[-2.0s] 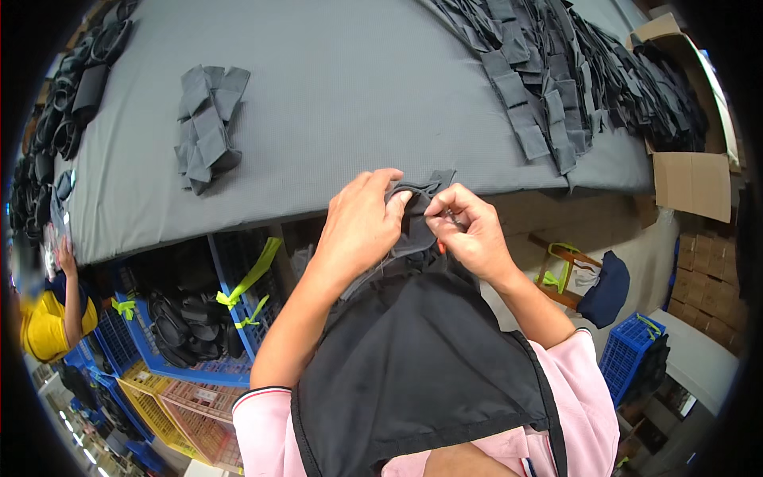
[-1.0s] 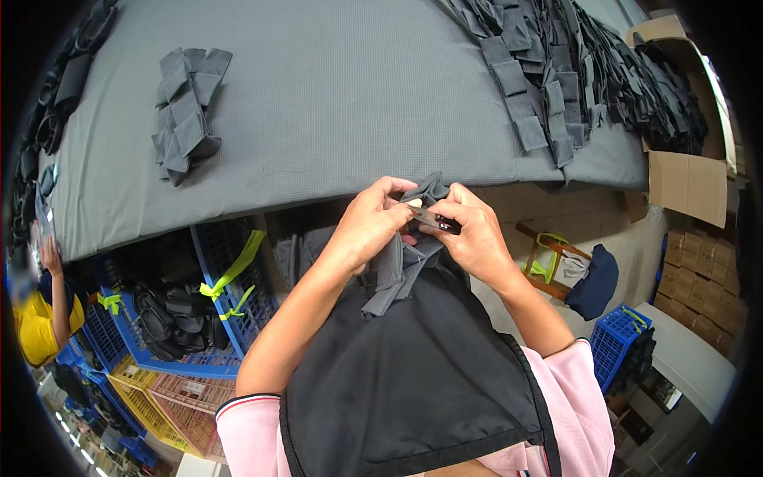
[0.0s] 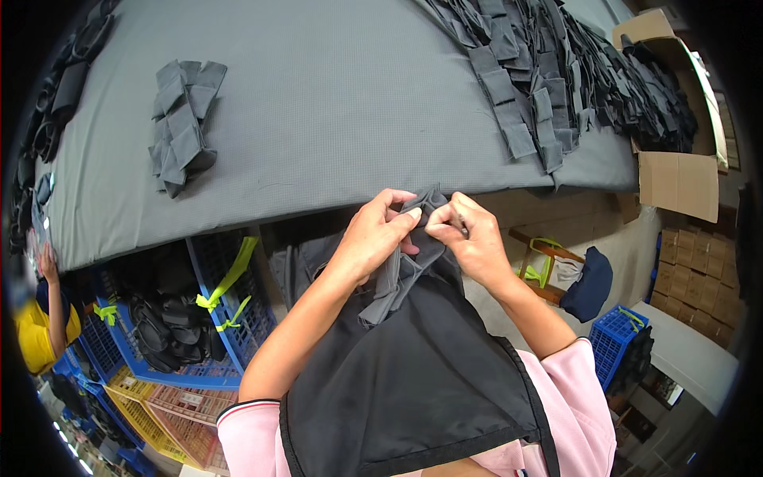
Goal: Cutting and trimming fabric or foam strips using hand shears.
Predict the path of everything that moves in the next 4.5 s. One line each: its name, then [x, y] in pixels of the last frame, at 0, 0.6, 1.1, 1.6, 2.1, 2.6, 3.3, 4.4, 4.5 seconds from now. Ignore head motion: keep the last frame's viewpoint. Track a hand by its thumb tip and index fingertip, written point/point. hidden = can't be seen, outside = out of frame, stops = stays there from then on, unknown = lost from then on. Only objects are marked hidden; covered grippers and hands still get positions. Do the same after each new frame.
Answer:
dark gray fabric strip with sewn loops: [409, 253] [401, 205] [371, 172] [347, 171] [365, 180] [378, 180] [339, 184] [350, 188] [346, 187]
black thread snips with orange loop: [459, 227] [437, 222] [397, 191] [409, 206] [408, 212] [413, 217] [418, 196] [397, 225] [401, 230]
left hand: [411, 215]/[410, 202] [395, 195]/[381, 155] [386, 209]/[374, 179] [363, 201]/[335, 170] [367, 211]/[354, 174] [379, 220]/[371, 182] [349, 185]/[354, 171] [330, 197]/[359, 182] [326, 195]/[355, 179]
right hand: [431, 230]/[435, 227] [420, 217]/[414, 207] [400, 189]/[395, 182] [402, 221]/[406, 191] [417, 222]/[417, 197] [427, 223]/[428, 204] [401, 204]/[411, 186] [393, 233]/[401, 216] [394, 235]/[402, 217]

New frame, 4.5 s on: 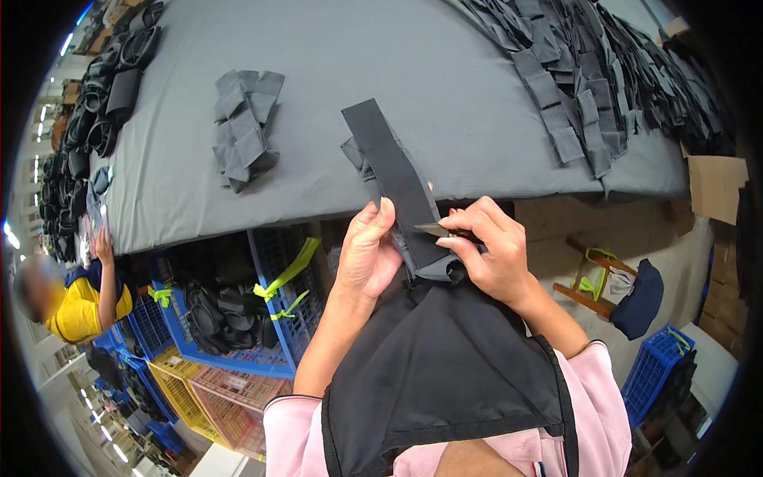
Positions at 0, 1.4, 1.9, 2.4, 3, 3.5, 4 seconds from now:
dark gray fabric strip with sewn loops: [399, 191] [387, 195] [389, 199] [383, 203] [390, 204] [389, 205] [371, 203]
black thread snips with orange loop: [448, 233] [461, 223] [456, 223] [453, 240] [406, 244] [403, 248] [402, 254]
left hand: [380, 198]/[408, 183] [362, 193]/[389, 179] [368, 197]/[398, 187] [365, 200]/[391, 204] [432, 242]/[432, 211] [424, 218]/[433, 206] [389, 212]/[393, 226]
right hand: [442, 237]/[450, 220] [453, 232]/[460, 213] [448, 227]/[455, 210] [438, 240]/[447, 224] [405, 251]/[405, 230] [404, 258]/[402, 236] [400, 269]/[398, 246]

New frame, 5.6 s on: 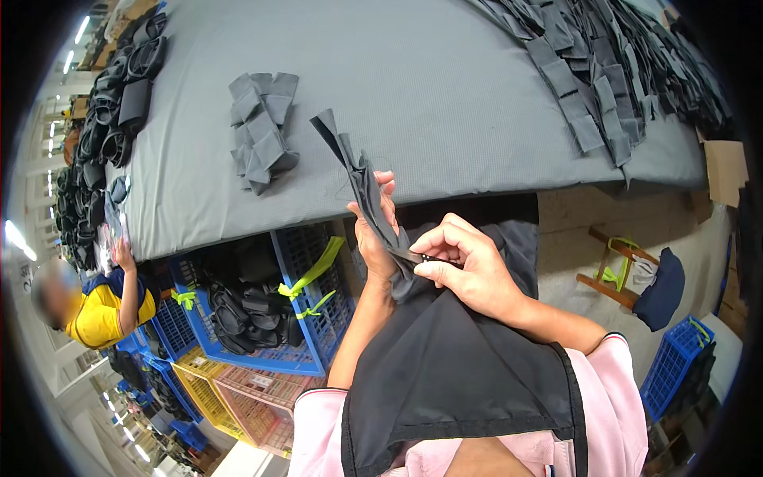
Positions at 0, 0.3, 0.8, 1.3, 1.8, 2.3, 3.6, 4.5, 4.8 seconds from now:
dark gray fabric strip with sewn loops: [370, 205] [370, 205] [364, 209] [366, 205] [367, 207] [372, 208] [407, 211] [420, 216] [426, 224]
black thread snips with orange loop: [424, 259] [424, 258] [420, 265] [418, 262] [412, 258] [410, 258] [460, 227] [467, 197] [447, 205]
left hand: [345, 205]/[393, 182] [344, 205]/[386, 174] [353, 205]/[385, 214] [362, 205]/[388, 216] [382, 206]/[393, 217] [392, 208]/[399, 220] [383, 199]/[419, 174] [404, 206]/[438, 211] [425, 213]/[440, 206]
right hand: [418, 270]/[418, 253] [417, 271]/[416, 253] [410, 274]/[409, 255] [407, 273]/[405, 254] [403, 272]/[404, 253] [401, 272]/[401, 251] [438, 231]/[445, 217] [469, 201]/[468, 181] [454, 212]/[449, 190]

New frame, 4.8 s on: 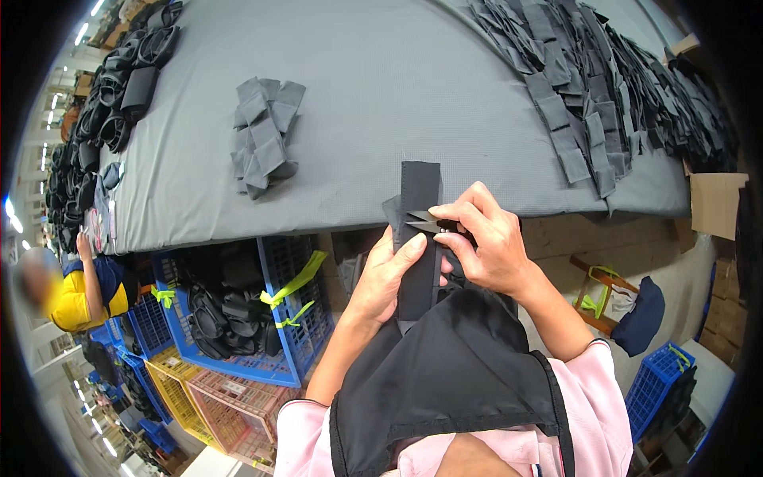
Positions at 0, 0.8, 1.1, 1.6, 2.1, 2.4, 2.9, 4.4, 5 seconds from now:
dark gray fabric strip with sewn loops: [418, 241] [416, 232] [413, 213] [406, 222] [430, 234] [419, 231] [424, 236] [434, 247] [432, 246]
black thread snips with orange loop: [440, 224] [470, 192] [470, 180] [477, 188] [481, 167] [481, 204] [460, 220] [450, 226] [472, 234]
left hand: [419, 231]/[432, 225] [413, 215]/[421, 194] [427, 224]/[422, 187] [419, 233]/[415, 191] [442, 258]/[432, 211] [429, 220]/[431, 216] [432, 226]/[435, 223] [427, 228]/[450, 224] [429, 228]/[443, 226]
right hand: [445, 232]/[443, 210] [470, 204]/[468, 186] [470, 188]/[462, 174] [478, 196]/[474, 185] [460, 180]/[467, 180] [470, 210]/[479, 187] [460, 228]/[464, 211] [449, 233]/[452, 214] [452, 234]/[463, 223]

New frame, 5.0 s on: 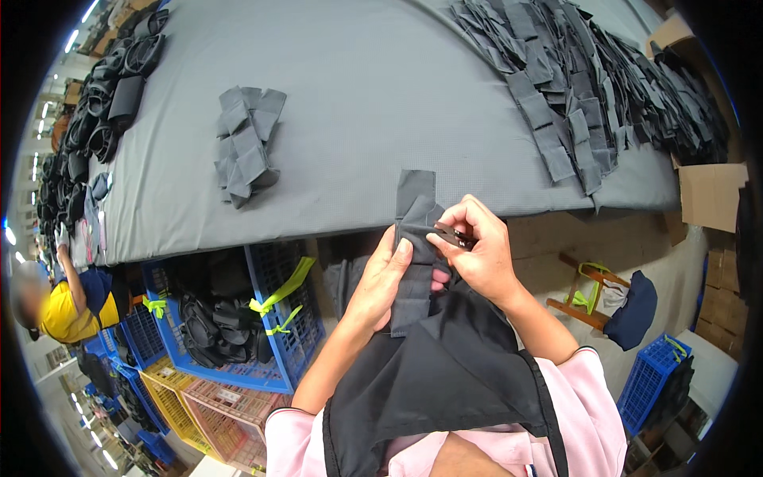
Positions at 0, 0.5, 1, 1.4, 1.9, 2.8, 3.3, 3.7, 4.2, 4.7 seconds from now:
dark gray fabric strip with sewn loops: [414, 250] [408, 247] [404, 238] [405, 242] [401, 256] [406, 269] [409, 269] [404, 254] [410, 254] [413, 253]
black thread snips with orange loop: [454, 237] [442, 243] [442, 247] [444, 249] [443, 256] [428, 264] [428, 264] [459, 235] [433, 232] [437, 231]
left hand: [410, 233]/[425, 230] [408, 236]/[403, 225] [406, 235]/[404, 212] [407, 238]/[409, 219] [402, 254]/[408, 237] [412, 269]/[419, 255] [415, 273]/[421, 251] [413, 264]/[407, 231] [416, 264]/[411, 228] [422, 265]/[414, 229]
right hand: [434, 238]/[445, 226] [426, 250]/[430, 229] [440, 258]/[448, 240] [442, 254]/[447, 242] [446, 261]/[445, 246] [437, 268]/[429, 251] [433, 269]/[429, 253] [457, 244]/[456, 225] [452, 240]/[436, 219] [455, 242]/[440, 219]

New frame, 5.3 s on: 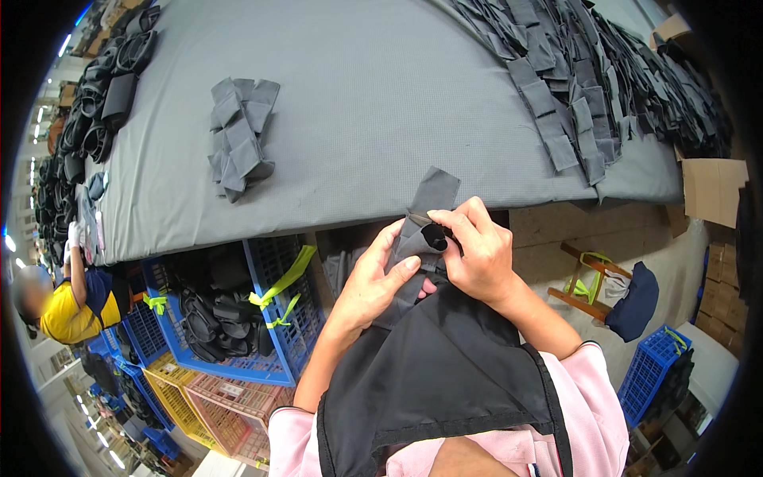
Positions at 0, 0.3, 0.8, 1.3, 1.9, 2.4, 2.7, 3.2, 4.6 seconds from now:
dark gray fabric strip with sewn loops: [416, 247] [420, 246] [399, 239] [398, 235] [398, 238] [401, 240] [398, 236] [373, 204] [374, 200]
black thread snips with orange loop: [436, 225] [446, 226] [456, 230] [449, 223] [449, 226] [448, 223] [449, 225] [440, 257] [430, 268]
left hand: [425, 259]/[417, 223] [424, 261]/[416, 222] [400, 247]/[405, 223] [397, 244]/[404, 224] [399, 244]/[402, 223] [400, 244]/[410, 228] [397, 240]/[407, 221] [362, 198]/[374, 186] [361, 187]/[377, 183]
right hand: [447, 235]/[439, 214] [449, 234]/[444, 214] [455, 235]/[459, 215] [447, 229]/[450, 214] [445, 231]/[450, 216] [445, 231]/[451, 213] [444, 228]/[450, 211] [445, 266]/[443, 247] [436, 276]/[433, 260]

